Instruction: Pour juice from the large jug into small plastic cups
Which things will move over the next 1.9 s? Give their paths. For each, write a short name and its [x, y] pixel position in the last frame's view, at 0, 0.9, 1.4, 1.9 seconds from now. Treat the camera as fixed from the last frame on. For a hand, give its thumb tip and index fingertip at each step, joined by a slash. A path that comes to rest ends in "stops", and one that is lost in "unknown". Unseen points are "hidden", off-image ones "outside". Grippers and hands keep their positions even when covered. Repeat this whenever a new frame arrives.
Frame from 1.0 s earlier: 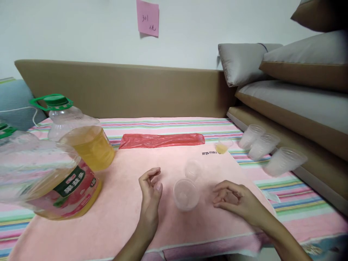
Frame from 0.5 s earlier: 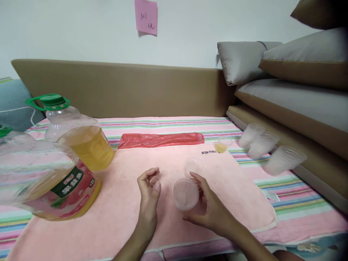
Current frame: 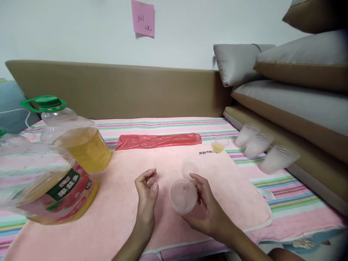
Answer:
large translucent plastic cup: [183, 196] [266, 182] [302, 176] [301, 177]
left hand: [154, 182]/[149, 174] [162, 186]/[154, 178] [163, 185]/[157, 178] [164, 186]/[158, 178]

